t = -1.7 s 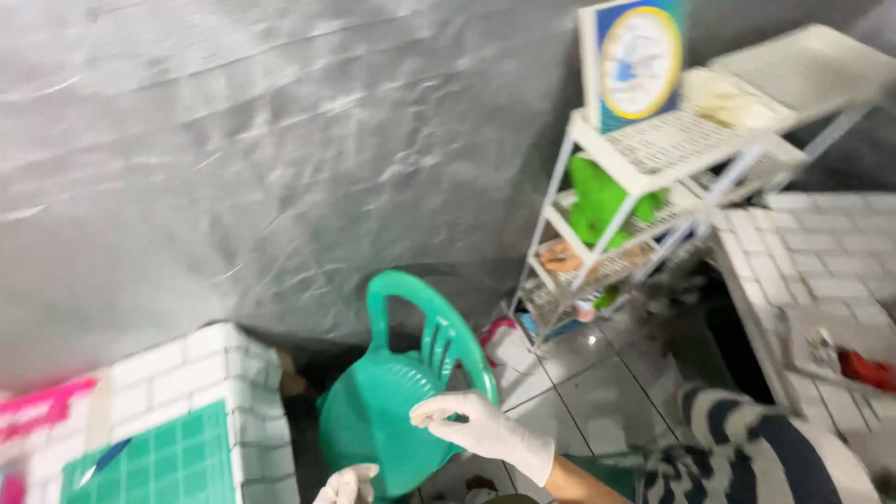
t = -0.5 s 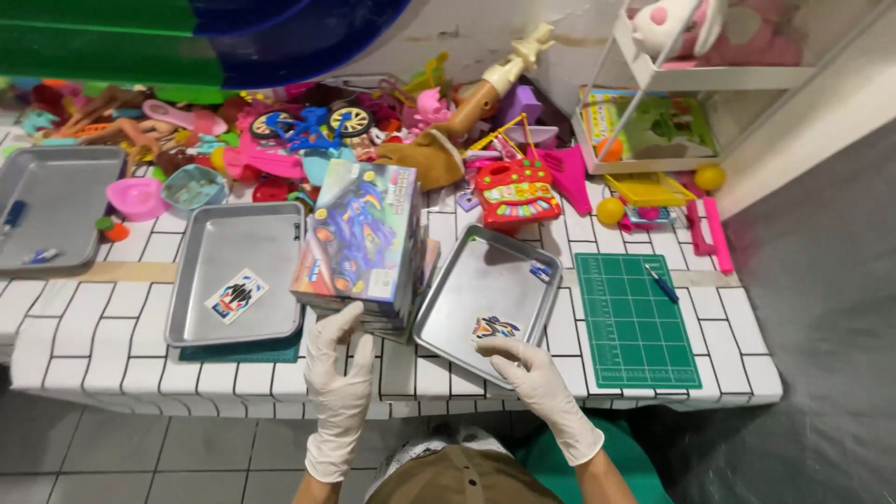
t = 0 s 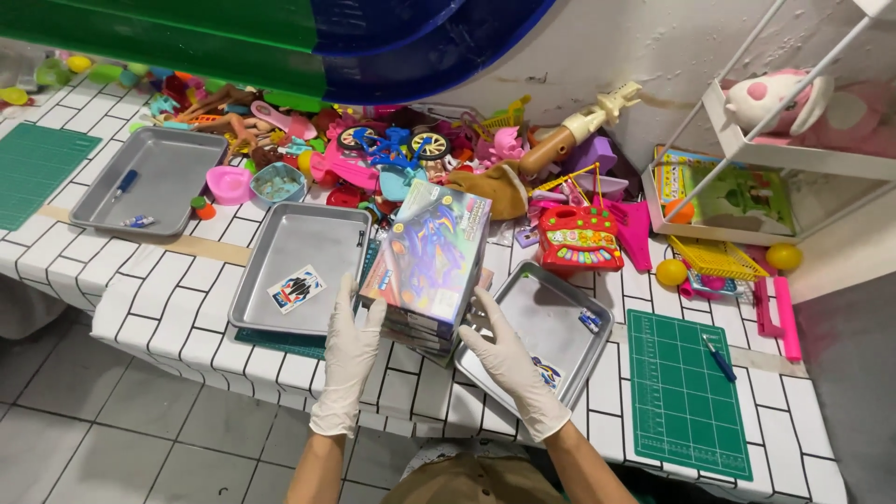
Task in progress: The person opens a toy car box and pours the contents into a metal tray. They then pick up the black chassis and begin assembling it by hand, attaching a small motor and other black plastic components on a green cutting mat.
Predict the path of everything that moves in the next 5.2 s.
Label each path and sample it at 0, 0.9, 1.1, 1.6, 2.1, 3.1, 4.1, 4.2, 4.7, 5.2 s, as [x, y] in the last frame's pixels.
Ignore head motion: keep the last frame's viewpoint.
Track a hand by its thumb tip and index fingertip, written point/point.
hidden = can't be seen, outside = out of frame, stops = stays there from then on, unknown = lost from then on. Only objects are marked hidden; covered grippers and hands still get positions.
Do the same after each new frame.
box lid with blue race car picture: [427, 252] [494, 270] [546, 285] [698, 361] [695, 378] [684, 401] stops
left hand: [384, 296]/[348, 269] [488, 356]/[475, 325] [534, 380]/[489, 313] [635, 355]/[618, 324] [661, 365]/[639, 336] [657, 383]/[633, 349] [664, 355]/[639, 355] [665, 353]/[642, 347] [672, 355]/[654, 341] [671, 364]/[648, 344]
right hand: [458, 329]/[477, 286] [557, 314]/[563, 287] [612, 324]/[616, 298] [759, 349]/[740, 331] [744, 375]/[720, 366] [736, 384]/[719, 375] [729, 364]/[719, 357] stops

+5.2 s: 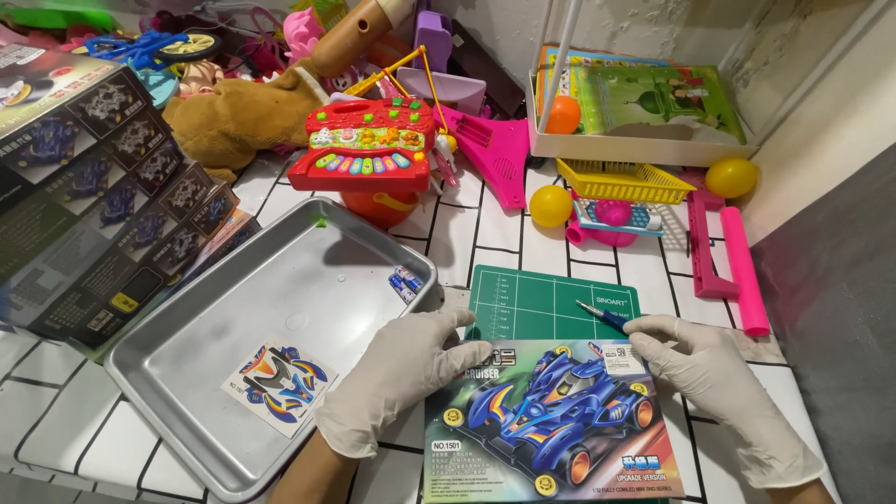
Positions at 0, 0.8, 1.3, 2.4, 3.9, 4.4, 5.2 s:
box lid with blue race car picture: [552, 417] [551, 403] [543, 412] [546, 407] [720, 149] [669, 137] [663, 154]
left hand: [486, 347]/[473, 317] [484, 320]/[468, 290] [497, 334]/[467, 343] [484, 330]/[474, 305] [467, 310]/[465, 288] [431, 340]/[438, 323] [448, 313]/[440, 321]
right hand: [634, 340]/[625, 333] [633, 330]/[621, 329] [629, 334]/[622, 351] [640, 335]/[624, 324] [729, 296]/[752, 264] [721, 224]/[709, 189] [616, 346]/[609, 331]

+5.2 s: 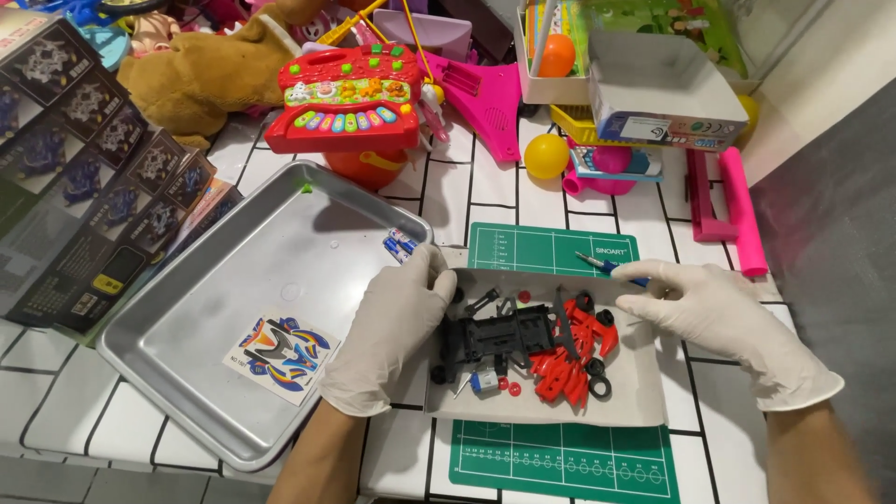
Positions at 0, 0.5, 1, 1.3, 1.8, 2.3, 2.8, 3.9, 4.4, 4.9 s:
white cardboard box base: [546, 347] [549, 349] [447, 320] [223, 297] [192, 290] [217, 282] [253, 278] [452, 338] [465, 296] [748, 61]
black toy car chassis: [507, 337] [509, 344] [410, 330] [230, 311] [315, 313] [341, 306] stops
red toy car body shell: [574, 354] [584, 359] [499, 319] [307, 255] [257, 248] [305, 266] [295, 262] stops
small silver motor: [484, 381] [491, 389] [412, 400] [267, 356] hidden hidden hidden hidden hidden hidden
left hand: [448, 276]/[440, 285] [452, 320]/[467, 300] [315, 308]/[374, 301] [117, 324]/[108, 335] [133, 336]/[118, 358] [209, 350]/[143, 344] [225, 342]/[189, 347] [327, 313]/[335, 266] [233, 290]/[315, 250] [472, 374]/[476, 323]
right hand: [620, 298]/[611, 283] [638, 271]/[634, 291] [631, 268]/[602, 260] [574, 314]/[564, 308] [575, 314]/[562, 310] [575, 314]/[563, 308] [576, 314]/[563, 304] [557, 385]/[559, 283] [569, 391]/[594, 319] [687, 192]/[804, 153]

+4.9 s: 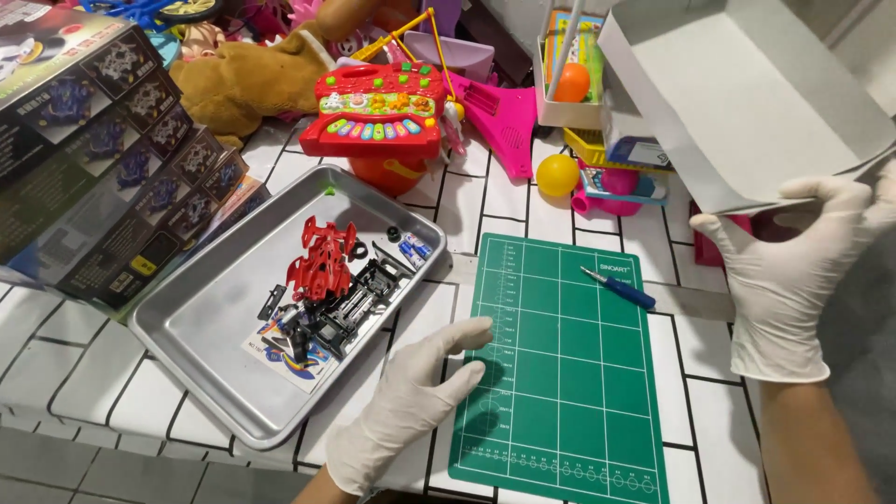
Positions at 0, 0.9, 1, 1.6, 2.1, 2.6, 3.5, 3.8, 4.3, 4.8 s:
white cardboard box base: [749, 98] [655, 92] [651, 90] [665, 109] stops
black toy car chassis: [360, 301] [360, 301] [360, 301] [360, 301] [360, 301] [360, 301] [361, 297] [363, 293] [355, 280] [359, 269]
red toy car body shell: [322, 260] [322, 260] [322, 260] [322, 260] [328, 254] [286, 249] [270, 249] stops
left hand: [480, 370]/[487, 322] [473, 378]/[477, 328] [474, 378]/[478, 329] [470, 375]/[477, 333] [344, 291]/[316, 245] [280, 278]/[267, 251] [349, 337]/[331, 281] [351, 346]/[338, 280] [338, 326]/[328, 264] [332, 307]/[322, 254]
right hand: [690, 213]/[797, 183] [615, 143]/[697, 85] [628, 145]/[707, 91] [625, 226]/[625, 196] [622, 290]/[615, 269] stops

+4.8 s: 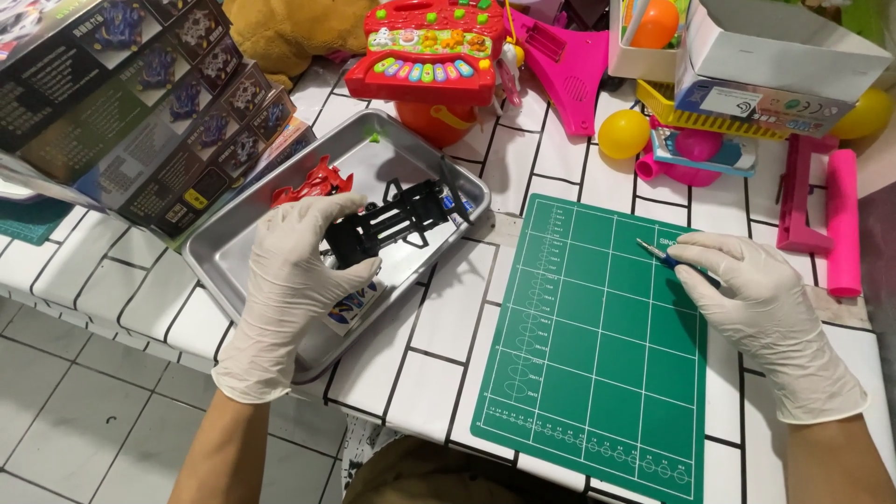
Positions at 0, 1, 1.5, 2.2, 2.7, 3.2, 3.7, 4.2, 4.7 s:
black toy car chassis: [396, 221] [607, 314] [608, 311] [601, 301] [603, 300] [604, 301] [606, 300] [606, 298] [610, 304]
left hand: [367, 257]/[360, 202] [557, 325]/[588, 283] [558, 306]/[583, 277] [561, 320]/[574, 309] [563, 320]/[575, 309] [565, 322]/[579, 311] [566, 323]/[580, 310] [563, 324]/[578, 309] [563, 279]/[569, 269]
right hand: [679, 269]/[673, 252] [631, 305]/[613, 284] [624, 315]/[610, 296] [619, 326]/[618, 308] [620, 326]/[621, 313] [621, 328]/[626, 316] [622, 328]/[627, 316] [623, 324]/[626, 314] [636, 305]/[639, 303]

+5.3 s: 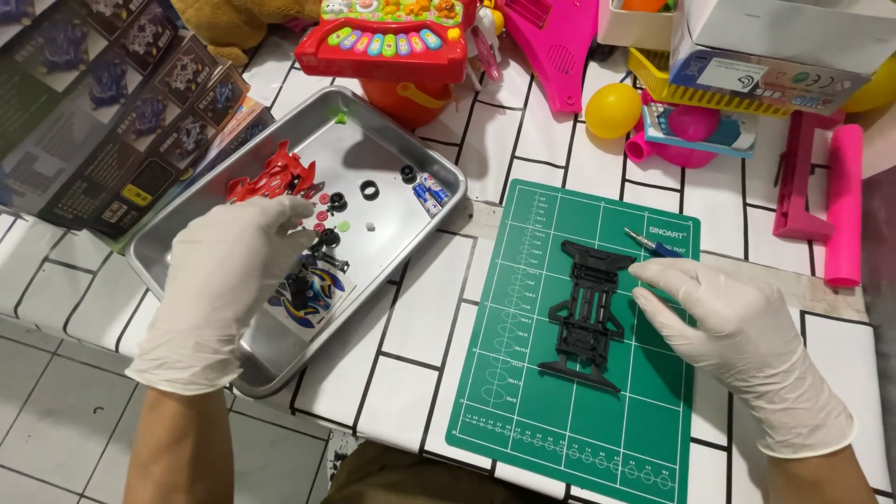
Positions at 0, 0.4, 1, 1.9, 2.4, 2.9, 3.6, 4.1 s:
small silver motor: [289, 258] [288, 256] [548, 273] [607, 300] [615, 304] [638, 286] stops
tiny grey pinion gear: [370, 227] [370, 227] [370, 227] [370, 227] [370, 227] hidden hidden [615, 276]
left hand: [312, 236]/[310, 212] [307, 269]/[287, 261] [545, 285]/[568, 261] [604, 316]/[627, 283] [606, 314]/[625, 282] [380, 211]/[389, 198] [414, 227]/[418, 207] [609, 291]/[617, 258]
right hand: [641, 289]/[640, 269] [641, 291]/[639, 274] [617, 309]/[614, 278] [604, 314]/[596, 297] [621, 312]/[593, 280] [639, 292]/[620, 274] [634, 299]/[623, 269] [634, 306]/[624, 275]

